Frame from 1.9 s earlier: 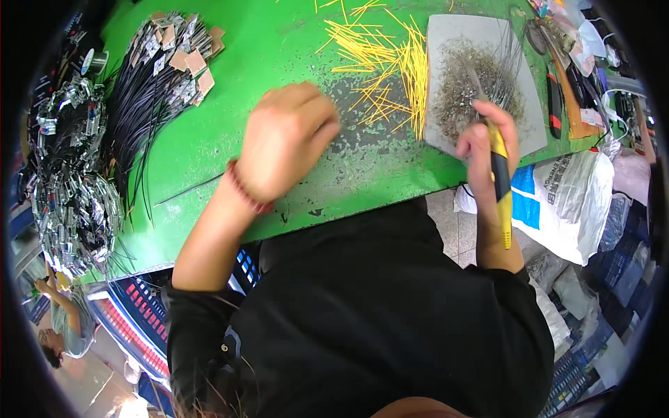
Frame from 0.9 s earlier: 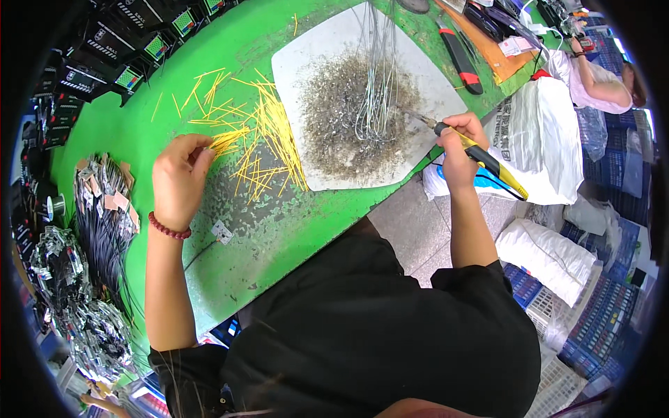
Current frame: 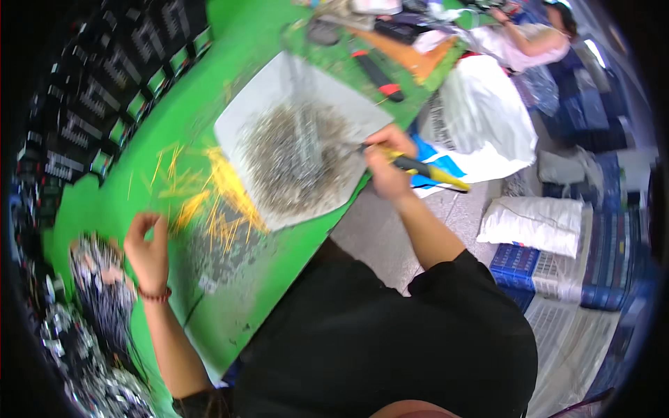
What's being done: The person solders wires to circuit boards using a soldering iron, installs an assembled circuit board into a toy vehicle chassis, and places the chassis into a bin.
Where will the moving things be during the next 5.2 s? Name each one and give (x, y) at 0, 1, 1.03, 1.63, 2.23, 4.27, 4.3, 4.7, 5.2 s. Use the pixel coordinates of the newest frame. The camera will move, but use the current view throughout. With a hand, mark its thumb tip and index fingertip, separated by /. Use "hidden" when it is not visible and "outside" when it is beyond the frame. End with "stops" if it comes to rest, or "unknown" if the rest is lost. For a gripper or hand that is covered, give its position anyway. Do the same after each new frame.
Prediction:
yellow and black soldering iron: (403, 162) (266, 260) (266, 260) (265, 271) (260, 274) (268, 269) (268, 269) (267, 270) (245, 271)
left hand: (159, 219)/(158, 222) (210, 299)/(206, 302) (211, 298)/(207, 302) (212, 297)/(210, 303) (211, 297)/(210, 301) (216, 292)/(211, 294) stops
right hand: (365, 147)/(369, 144) (247, 271)/(245, 252) (247, 271)/(245, 253) (250, 281)/(247, 264) (249, 283)/(244, 267) (253, 280)/(250, 264) (253, 280)/(250, 264) (254, 280)/(248, 266) (229, 273)/(212, 273)

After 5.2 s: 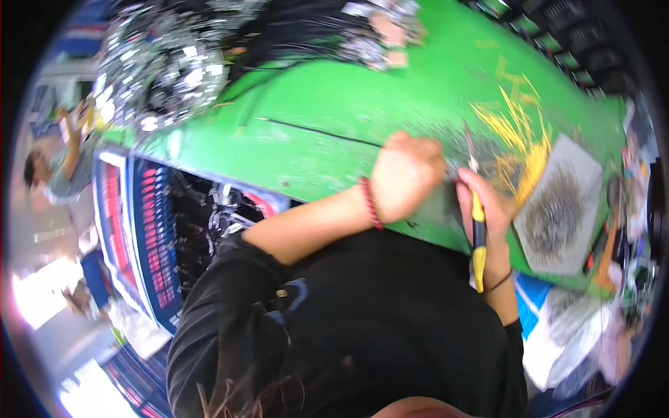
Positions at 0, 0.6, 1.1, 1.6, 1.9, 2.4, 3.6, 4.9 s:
yellow and black soldering iron: (478, 209) (486, 214) (489, 208) (496, 204) (498, 202) (494, 208) (592, 237) (498, 197)
chrome toy light bar with black wires: hidden hidden hidden hidden hidden hidden (492, 54) (309, 100)
left hand: (434, 176)/(429, 176) (210, 90)/(205, 90) (188, 68)/(186, 74) (202, 67)/(200, 71) (142, 87)/(133, 75) (166, 29)/(162, 22) (512, 101)/(516, 82) (435, 194)/(444, 188)
right hand: (460, 187)/(463, 172) (470, 185)/(475, 169) (474, 188)/(481, 169) (480, 182)/(486, 161) (484, 180)/(488, 160) (481, 183)/(485, 166) (559, 179)/(591, 170) (479, 172)/(483, 157)

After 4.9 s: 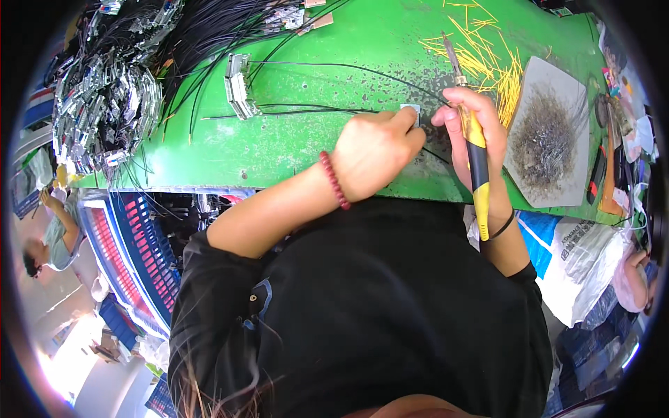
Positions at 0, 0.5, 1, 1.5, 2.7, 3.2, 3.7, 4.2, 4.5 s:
yellow and black soldering iron: (474, 134) (467, 147) (469, 130) (462, 122) (478, 150) (476, 141) (543, 198) (566, 242) (564, 237)
chrome toy light bar with black wires: (240, 87) (227, 79) stops
left hand: (402, 146)/(410, 138) (393, 115)/(394, 112) (387, 92)/(391, 83) (401, 119)/(405, 112) (412, 123)/(409, 119) (413, 128)/(410, 124) (402, 121)/(410, 116) (385, 107)/(387, 104) (386, 107)/(387, 103)
right hand: (444, 110)/(444, 92) (438, 117)/(434, 101) (441, 102)/(448, 82) (436, 90)/(438, 67) (441, 130)/(462, 107) (434, 124)/(451, 97) (549, 199)/(536, 161) (565, 227)/(568, 226) (564, 223)/(566, 223)

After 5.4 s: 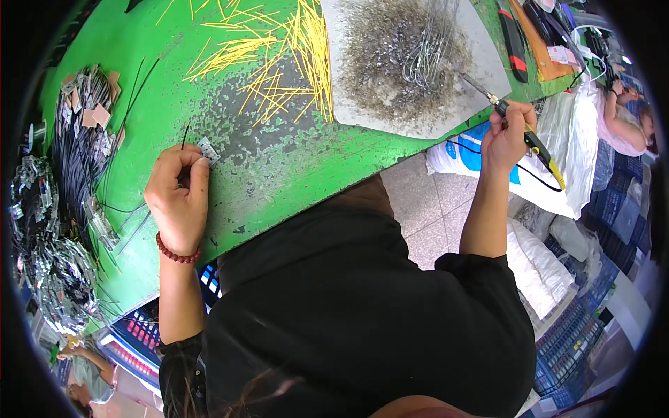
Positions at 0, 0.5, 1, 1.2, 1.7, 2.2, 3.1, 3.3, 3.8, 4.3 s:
yellow and black soldering iron: (520, 127) (520, 126) (517, 115) (495, 124) (319, 142) (307, 142) (306, 143) (305, 141) (302, 145) (309, 144)
right hand: (509, 104)/(508, 107) (509, 102)/(508, 105) (512, 98)/(511, 102) (492, 110)/(484, 109) (289, 141)/(296, 125) (282, 147)/(293, 126) (280, 149)/(288, 127) (282, 149)/(292, 126) (277, 151)/(286, 129) (284, 149)/(289, 128)

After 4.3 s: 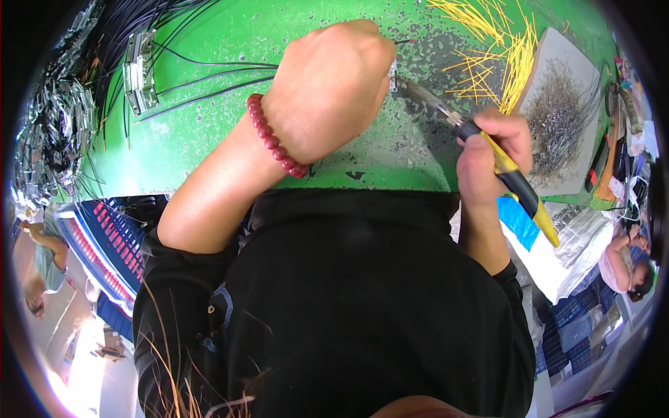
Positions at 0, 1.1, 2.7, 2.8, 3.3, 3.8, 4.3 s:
yellow and black soldering iron: (489, 150) (499, 105) (474, 107) (505, 116) (501, 135) stops
right hand: (463, 135)/(476, 122) (448, 63)/(455, 33) (426, 69)/(437, 33) (469, 74)/(470, 38) (481, 121)/(488, 107) (473, 123)/(480, 107) (482, 121)/(490, 105)

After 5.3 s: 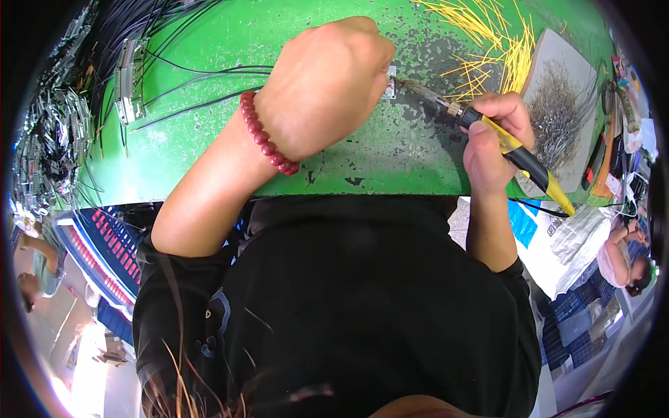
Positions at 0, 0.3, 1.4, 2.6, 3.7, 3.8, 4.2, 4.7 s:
yellow and black soldering iron: (495, 135) (498, 137) (499, 145) (508, 140) (495, 143) (495, 140) (512, 107) (491, 55)
right hand: (472, 125)/(478, 108) (483, 132)/(491, 113) (477, 133)/(485, 117) (490, 126)/(504, 103) (470, 113)/(471, 84) (472, 109)/(471, 81) (464, 67)/(484, 34) (426, 18)/outside

